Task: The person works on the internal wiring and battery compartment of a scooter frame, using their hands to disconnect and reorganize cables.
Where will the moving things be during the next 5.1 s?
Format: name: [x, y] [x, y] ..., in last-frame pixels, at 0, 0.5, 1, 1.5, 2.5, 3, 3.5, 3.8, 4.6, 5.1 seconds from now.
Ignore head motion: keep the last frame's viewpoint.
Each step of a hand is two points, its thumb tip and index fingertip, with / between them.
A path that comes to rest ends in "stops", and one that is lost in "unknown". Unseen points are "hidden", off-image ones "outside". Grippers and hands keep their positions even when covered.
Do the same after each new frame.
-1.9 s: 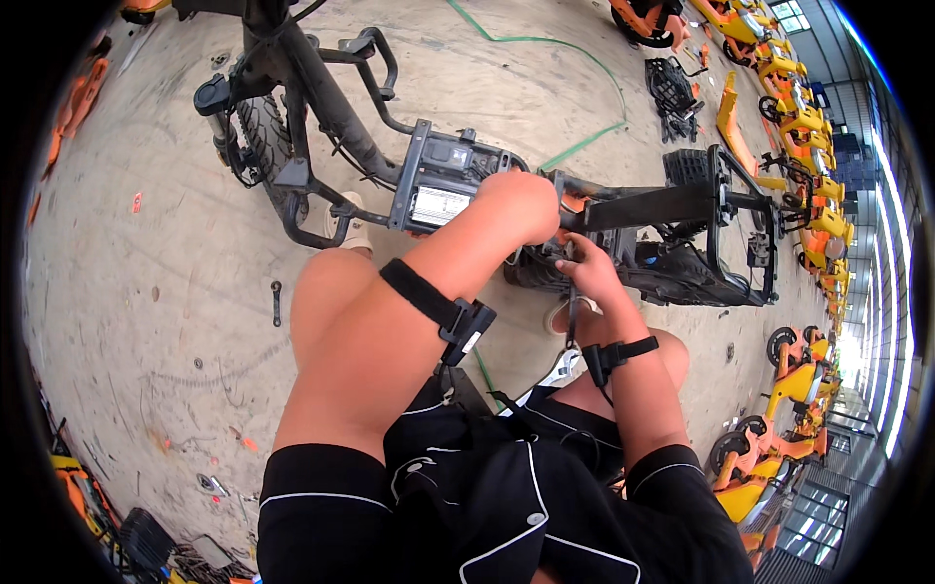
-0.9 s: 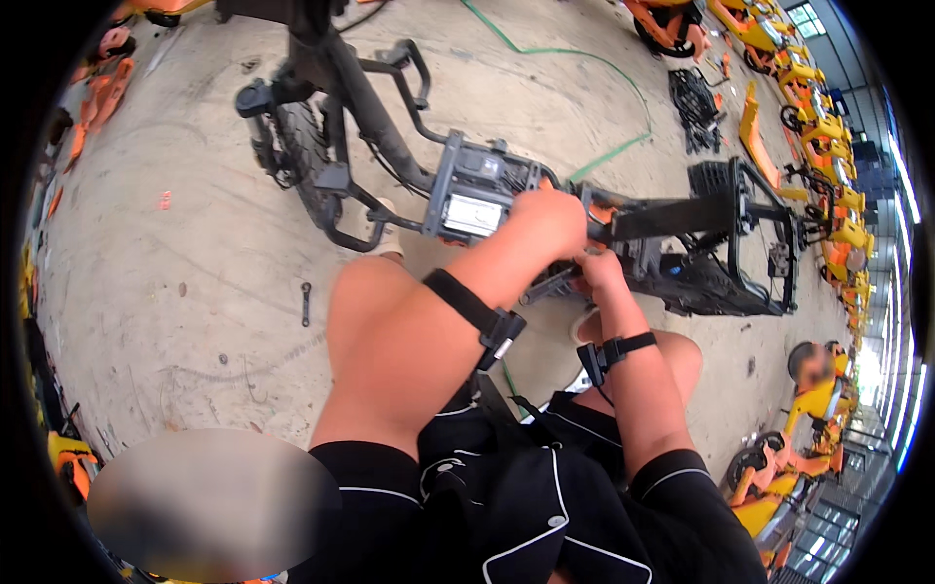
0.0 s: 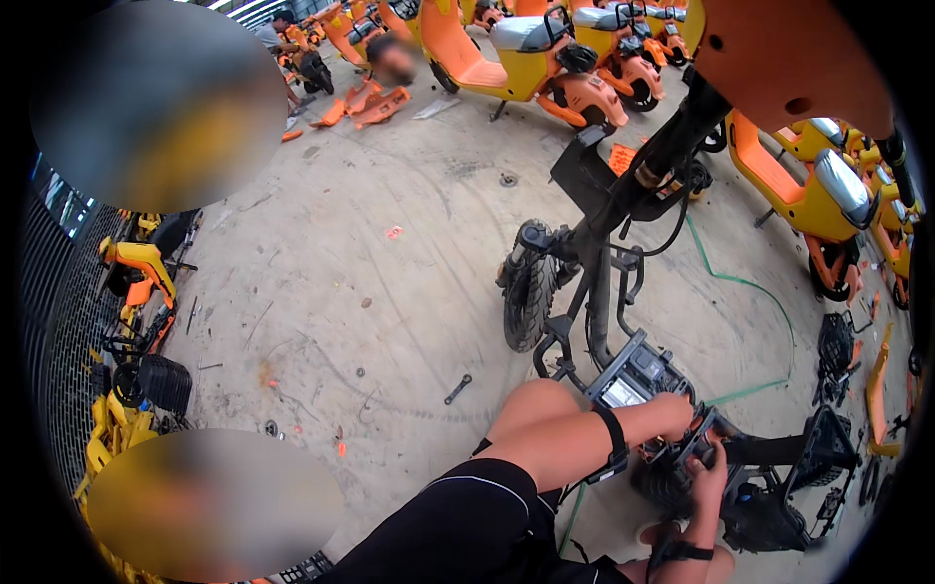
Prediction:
black adjustable wrench: [690, 444] [721, 478] [717, 481] [713, 483] [709, 482] [709, 481] [706, 483] [703, 484] stops
left hand: [670, 434]/[670, 427] [662, 438]/[660, 431] [662, 464]/[661, 452] [655, 455]/[654, 449] [657, 454]/[652, 446] [657, 454]/[649, 446] [660, 458]/[642, 446] [660, 457]/[650, 448] [670, 463]/[661, 449] [668, 464]/[662, 448]
right hand: [695, 464]/[713, 440] [726, 458]/[740, 438] [719, 455]/[723, 438] [731, 451]/[735, 431] [731, 448]/[734, 429] [731, 450]/[730, 433] [729, 450]/[728, 433] [724, 450]/[724, 434] [716, 448]/[724, 431] [715, 449]/[722, 431]

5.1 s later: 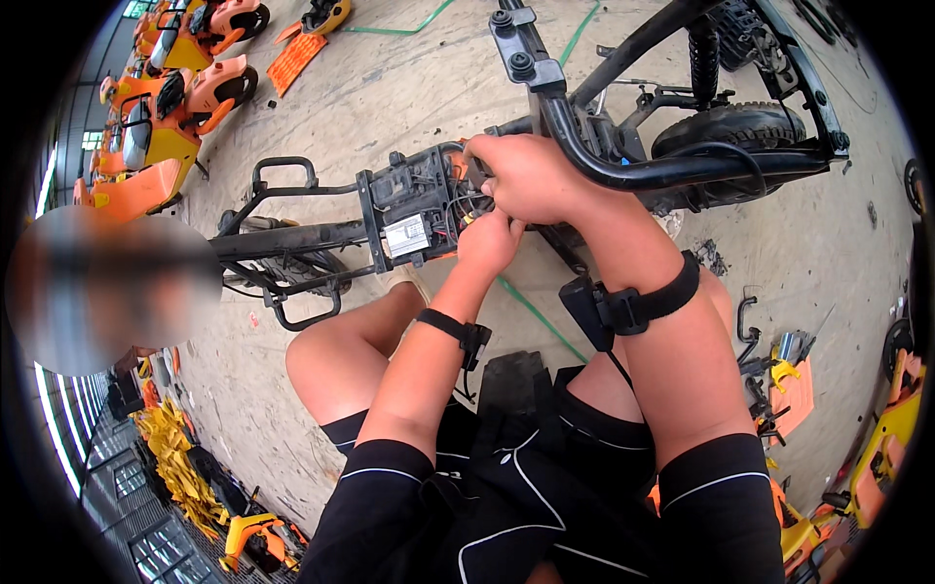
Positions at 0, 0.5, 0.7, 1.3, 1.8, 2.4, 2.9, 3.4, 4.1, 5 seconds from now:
black adjustable wrench: [544, 232] [547, 234] [548, 235] [551, 236] [553, 237] [538, 227] [506, 233] [477, 256] [470, 274] [511, 266]
handful of small dark nuts and bolts: hidden hidden hidden hidden hidden [406, 202] [379, 254] hidden hidden hidden
left hand: [525, 221]/[505, 213] [522, 220]/[503, 218] [522, 218]/[503, 223] [524, 217]/[504, 225] [523, 215]/[504, 220] [390, 183]/[418, 169] [345, 231]/[366, 245] [367, 225]/[384, 243] [386, 226]/[401, 248] [412, 198]/[416, 233]
right hand: [494, 185]/[481, 159] [496, 186]/[485, 166] [498, 188]/[488, 170] [499, 186]/[492, 167] [500, 183]/[493, 168] [493, 182]/[479, 154] [477, 193]/[456, 172] [469, 196]/[454, 184] [444, 218]/[437, 221] [490, 219]/[482, 218]

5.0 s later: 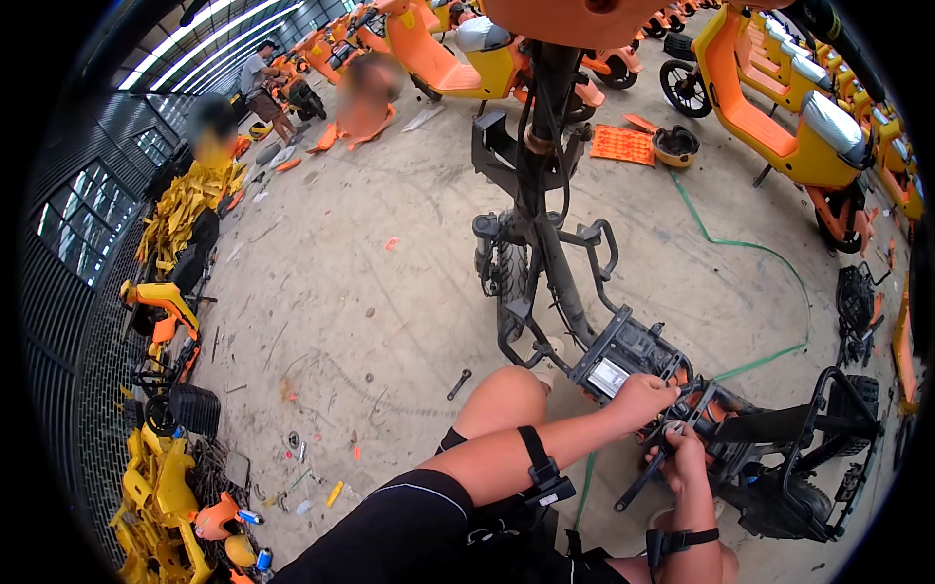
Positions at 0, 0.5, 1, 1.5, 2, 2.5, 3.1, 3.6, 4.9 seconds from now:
black adjustable wrench: [650, 466] [649, 470] [651, 460] [659, 453] [693, 429] [674, 446] [653, 450] [639, 447] [648, 454]
left hand: [679, 388]/[660, 407] [680, 379]/[661, 403] [677, 380]/[670, 389] [677, 388]/[677, 394] [670, 371]/[670, 379] [675, 389]/[674, 397] [653, 377]/[667, 391] [634, 364]/[653, 379] [677, 389]/[674, 406]
right hand: [671, 432]/[667, 426] [667, 433]/[664, 425] [671, 423]/[671, 414] [681, 425]/[685, 409] [692, 404]/[695, 407] [689, 406]/[684, 401] [666, 410]/[666, 403] [648, 432]/[650, 394] [653, 439]/[661, 418]

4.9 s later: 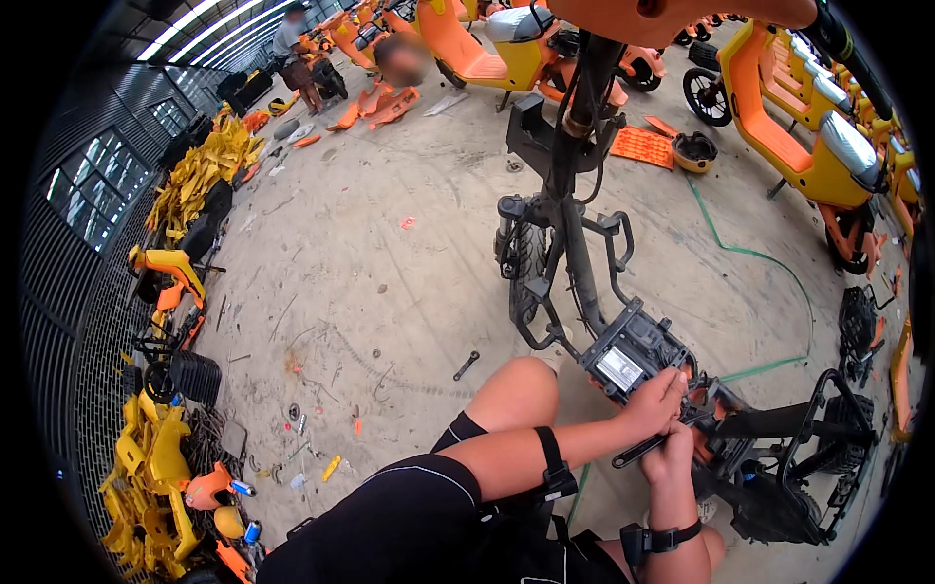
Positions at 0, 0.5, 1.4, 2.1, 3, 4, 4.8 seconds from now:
handful of small dark nuts and bolts: hidden hidden hidden hidden hidden [662, 412] [635, 406]
left hand: [684, 376]/[680, 393] [694, 381]/[689, 388] [693, 379]/[689, 383] [690, 389]/[684, 389] [678, 426]/[686, 417] [666, 394]/[671, 387] [647, 385]/[652, 397]
right hand: [658, 426]/[666, 407] [662, 418]/[662, 399] [660, 415]/[654, 400] [659, 414]/[655, 398] [658, 436]/[662, 419] [656, 425]/[657, 400] [640, 408]/[633, 405]

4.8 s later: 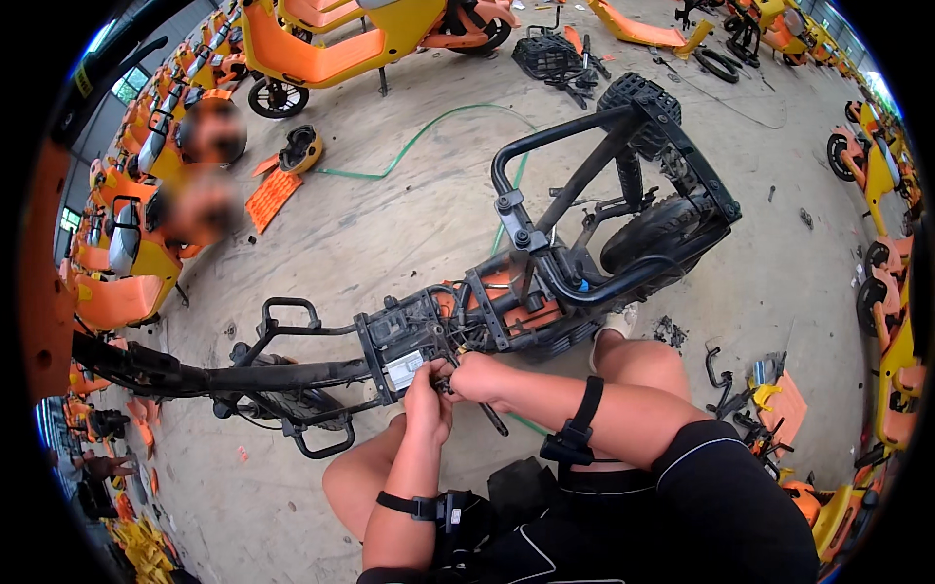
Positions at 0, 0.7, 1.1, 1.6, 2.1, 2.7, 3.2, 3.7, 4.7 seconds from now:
black adjustable wrench: [476, 394] [472, 354] [443, 352] [491, 334] [548, 326] [583, 303] [585, 310] [577, 323] [547, 336]
handful of small dark nuts and bolts: [440, 384] [440, 380] [441, 392] [422, 393] [432, 365] hidden hidden hidden hidden
left hand: [424, 365]/[441, 362] [429, 360]/[444, 357] [431, 368]/[449, 370] [410, 370]/[426, 367] [423, 340]/[437, 336] [447, 336]/[459, 336] [450, 338]/[462, 338] [462, 344]/[472, 342] [537, 366]/[528, 368]
right hand: [443, 383]/[440, 384] [460, 364]/[449, 363] [456, 364]/[458, 349] [476, 340]/[480, 339] [547, 332]/[548, 323] [571, 298]/[582, 291] [572, 298]/[581, 291] [563, 302]/[565, 306] [544, 305]/[545, 309]

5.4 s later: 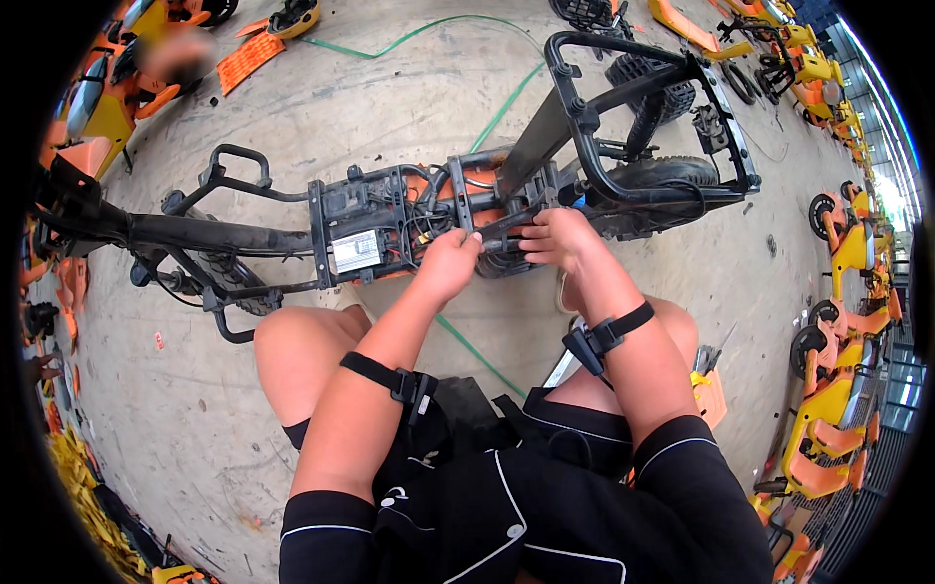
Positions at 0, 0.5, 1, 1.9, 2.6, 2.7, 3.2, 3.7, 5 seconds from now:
black adjustable wrench: [507, 225] [502, 201] [507, 195] [515, 195] [513, 198] [512, 200] [541, 239] [555, 249] [563, 256]
left hand: [478, 235]/[478, 254] [462, 201]/[465, 221] [475, 190]/[476, 211] [481, 189]/[482, 211] [477, 198]/[481, 217] [479, 205]/[484, 224] [529, 270]/[531, 292] [558, 280]/[559, 300] [536, 284]/[536, 293]
right hand: [539, 216]/[530, 222] [554, 205]/[552, 172] [556, 206]/[547, 175] [561, 207]/[553, 173] [559, 205]/[549, 171] [559, 209]/[548, 176] [556, 193]/[561, 175] [546, 208]/[553, 176] [553, 197]/[559, 184]

